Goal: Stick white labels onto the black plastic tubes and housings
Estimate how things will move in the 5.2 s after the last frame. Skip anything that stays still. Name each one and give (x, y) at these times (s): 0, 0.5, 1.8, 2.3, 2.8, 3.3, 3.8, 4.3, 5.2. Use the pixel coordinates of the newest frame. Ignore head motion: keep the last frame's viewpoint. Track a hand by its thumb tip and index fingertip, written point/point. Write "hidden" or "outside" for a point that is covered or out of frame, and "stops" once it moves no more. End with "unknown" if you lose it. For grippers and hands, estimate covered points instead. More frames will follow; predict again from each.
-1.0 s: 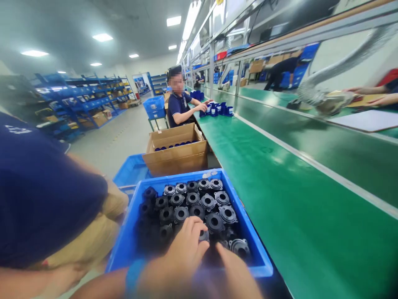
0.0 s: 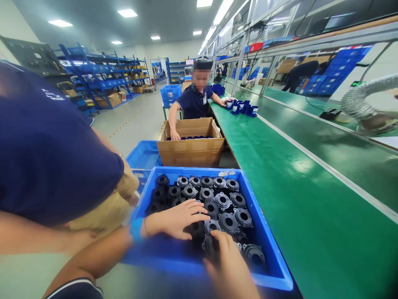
black plastic housing: (212, 246) (203, 242) hidden hidden hidden hidden hidden hidden hidden
right hand: (215, 258)/(209, 235) (207, 259)/(201, 235) unknown

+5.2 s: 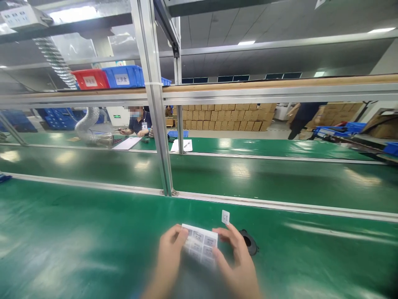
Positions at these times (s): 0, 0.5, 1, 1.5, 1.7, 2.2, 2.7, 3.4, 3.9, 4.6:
black plastic housing: (249, 243) (249, 243) (242, 242) (235, 252) (230, 255) (222, 254) (223, 258) (222, 258) (208, 242) (210, 246)
white label sheet: (200, 245) (195, 246) (193, 246) (187, 239) stops
small white label: (225, 217) (220, 223) (240, 213) (229, 216) (224, 218) (218, 220) (221, 222) (222, 224) (226, 243) (215, 255)
left hand: (187, 228)/(187, 240) (198, 242)/(200, 241) (192, 240)/(195, 230) (214, 238)/(230, 256) (210, 241)/(226, 257) (212, 248)/(233, 259) (213, 248)/(232, 260) (214, 250)/(222, 253) (205, 237)/(207, 229) (206, 245)/(201, 229)
right hand: (218, 245)/(226, 224) (221, 246)/(225, 227) (253, 229)/(242, 219) (246, 236)/(232, 224) (237, 236)/(226, 226) (230, 237)/(222, 226) (229, 237)/(223, 229) (221, 241)/(223, 230) (231, 241)/(231, 252) (218, 251)/(222, 264)

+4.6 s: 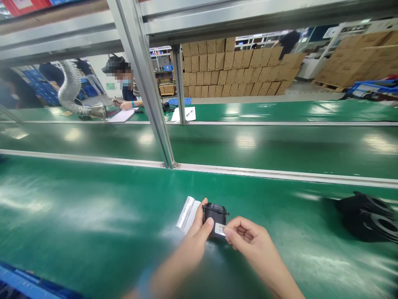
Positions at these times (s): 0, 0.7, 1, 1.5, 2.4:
right hand: (224, 226)/(227, 236) (222, 227)/(227, 238) (223, 227)/(227, 237) (223, 227)/(227, 238) (217, 235)/(219, 205)

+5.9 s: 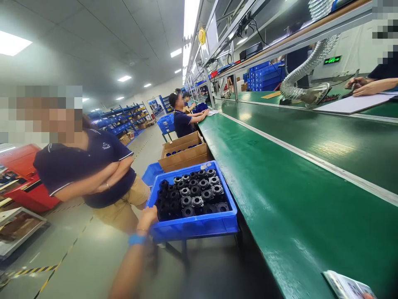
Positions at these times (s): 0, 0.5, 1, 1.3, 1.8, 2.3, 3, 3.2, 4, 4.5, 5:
white label sheet: (348, 287) (348, 287) outside outside outside outside hidden outside hidden hidden hidden
left hand: (160, 216)/(157, 212) (160, 217)/(158, 213) (209, 201)/(208, 195) outside unknown

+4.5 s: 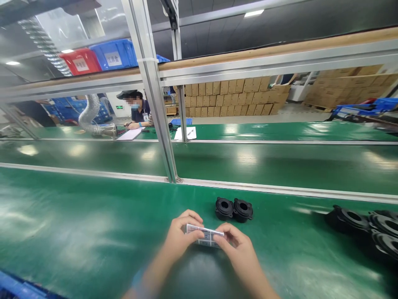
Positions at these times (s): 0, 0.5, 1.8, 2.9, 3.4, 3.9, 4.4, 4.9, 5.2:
white label sheet: (205, 236) (204, 238) (210, 236) (206, 237) (204, 240) (210, 242) (209, 245) (181, 205) (176, 205)
black plastic housing: (224, 208) (224, 208) (224, 208) (224, 208) (224, 208) (224, 208) (224, 208) (222, 208) (228, 220)
small white label: hidden hidden hidden hidden hidden (221, 205) (222, 232) (217, 184) (246, 183)
left hand: (206, 234)/(204, 231) (205, 232)/(203, 231) (206, 229)/(210, 230) (203, 228)/(200, 238) (205, 231)/(199, 241) (210, 235)/(212, 236) (211, 238)/(208, 246) (180, 217)/(182, 209) (184, 208)/(182, 203)
right hand: (215, 235)/(216, 239) (218, 233)/(215, 237) (216, 232)/(214, 236) (218, 230)/(215, 229) (224, 230)/(223, 235) (220, 232)/(224, 214) (225, 239)/(225, 237) (222, 211)/(219, 189) (239, 214)/(244, 187)

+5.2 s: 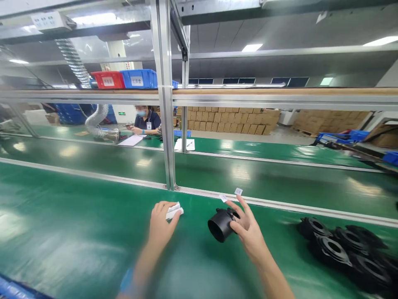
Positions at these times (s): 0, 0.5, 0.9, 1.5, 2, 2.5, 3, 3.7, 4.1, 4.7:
black plastic housing: (221, 225) (221, 239) (220, 248) (208, 233) (204, 227) (206, 230) (206, 230) (205, 230) (202, 227) (200, 232)
small white label: (238, 192) (231, 198) (227, 202) (228, 202) (220, 210) (219, 211) (218, 211) (218, 211) (226, 209) (212, 212)
small white label: (223, 198) (218, 208) (218, 221) (218, 210) (214, 232) (210, 236) (209, 236) (209, 237) (206, 234) (200, 240)
left hand: (182, 213)/(180, 208) (207, 221)/(226, 241) (213, 232)/(219, 242) (207, 227)/(208, 222) (200, 221)/(196, 211) (202, 226)/(201, 215) (202, 229)/(201, 215) (204, 230)/(200, 215) (201, 225)/(197, 213) (213, 241)/(199, 217)
right hand: (232, 218)/(237, 196) (234, 225)/(231, 204) (220, 228)/(227, 209) (221, 226)/(228, 209) (220, 227)/(222, 218) (215, 229)/(219, 218) (214, 228)/(219, 218) (213, 229)/(219, 219) (218, 228)/(226, 216) (208, 242)/(211, 217)

